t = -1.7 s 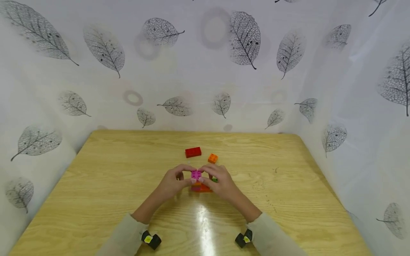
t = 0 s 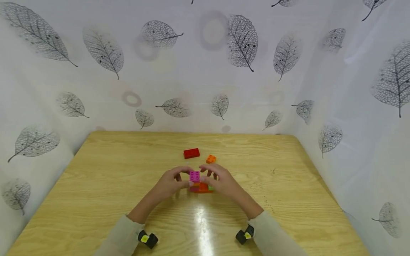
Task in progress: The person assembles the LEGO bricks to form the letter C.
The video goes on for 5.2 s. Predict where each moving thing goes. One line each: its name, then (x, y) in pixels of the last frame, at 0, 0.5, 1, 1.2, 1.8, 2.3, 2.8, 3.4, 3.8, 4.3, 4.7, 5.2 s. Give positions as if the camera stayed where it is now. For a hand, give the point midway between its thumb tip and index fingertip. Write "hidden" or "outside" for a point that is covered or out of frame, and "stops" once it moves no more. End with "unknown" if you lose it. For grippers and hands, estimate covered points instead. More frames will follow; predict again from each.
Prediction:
red rectangular LEGO brick: (192, 154) (192, 154) (192, 154) (191, 153) (191, 153) (191, 153) (197, 153) (203, 159) (207, 166) (206, 172) stops
right hand: (199, 173) (197, 158) (195, 150) (192, 151) (189, 152) (189, 153) (195, 153) (202, 161) (206, 169) (206, 176) stops

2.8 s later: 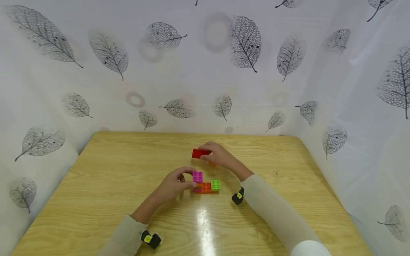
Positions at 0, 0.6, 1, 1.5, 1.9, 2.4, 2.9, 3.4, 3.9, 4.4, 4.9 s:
red rectangular LEGO brick: (201, 154) (206, 160) (210, 167) (209, 172) stops
left hand: (196, 178) (196, 178) (196, 178) (197, 178) (197, 178) (196, 178) (196, 177) (197, 177) (198, 176) (201, 173) (204, 173)
right hand: (198, 154) (205, 162) (209, 169) (209, 177) (207, 178) (207, 178) (207, 178) (207, 178) (207, 175) (212, 168) (219, 156)

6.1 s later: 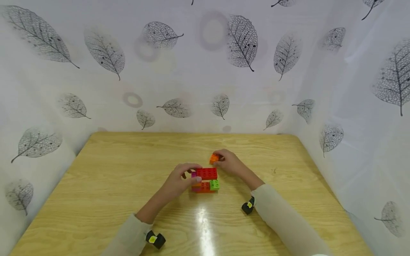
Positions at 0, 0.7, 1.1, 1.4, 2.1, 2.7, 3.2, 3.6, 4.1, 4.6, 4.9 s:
small orange square LEGO brick: (214, 159) (221, 163) (220, 169) (221, 173) stops
right hand: (213, 159) (219, 164) (217, 170) (218, 175) (220, 180) stops

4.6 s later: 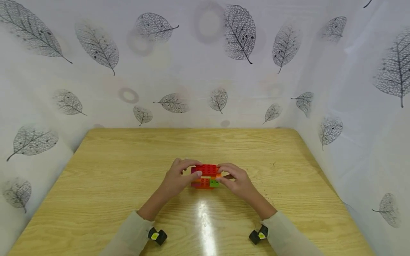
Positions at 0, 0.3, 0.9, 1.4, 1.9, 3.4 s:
red rectangular LEGO brick: (206, 170) (207, 170) (207, 170) (206, 170) (206, 169) (204, 157)
small orange square LEGO brick: (218, 172) (219, 172) (219, 172) (219, 172) (218, 172) (213, 162)
left hand: (202, 170) (203, 169) (202, 170) (192, 173) (194, 176) (194, 162)
right hand: (218, 179) (218, 179) (219, 177) (219, 177) (219, 176) (214, 161)

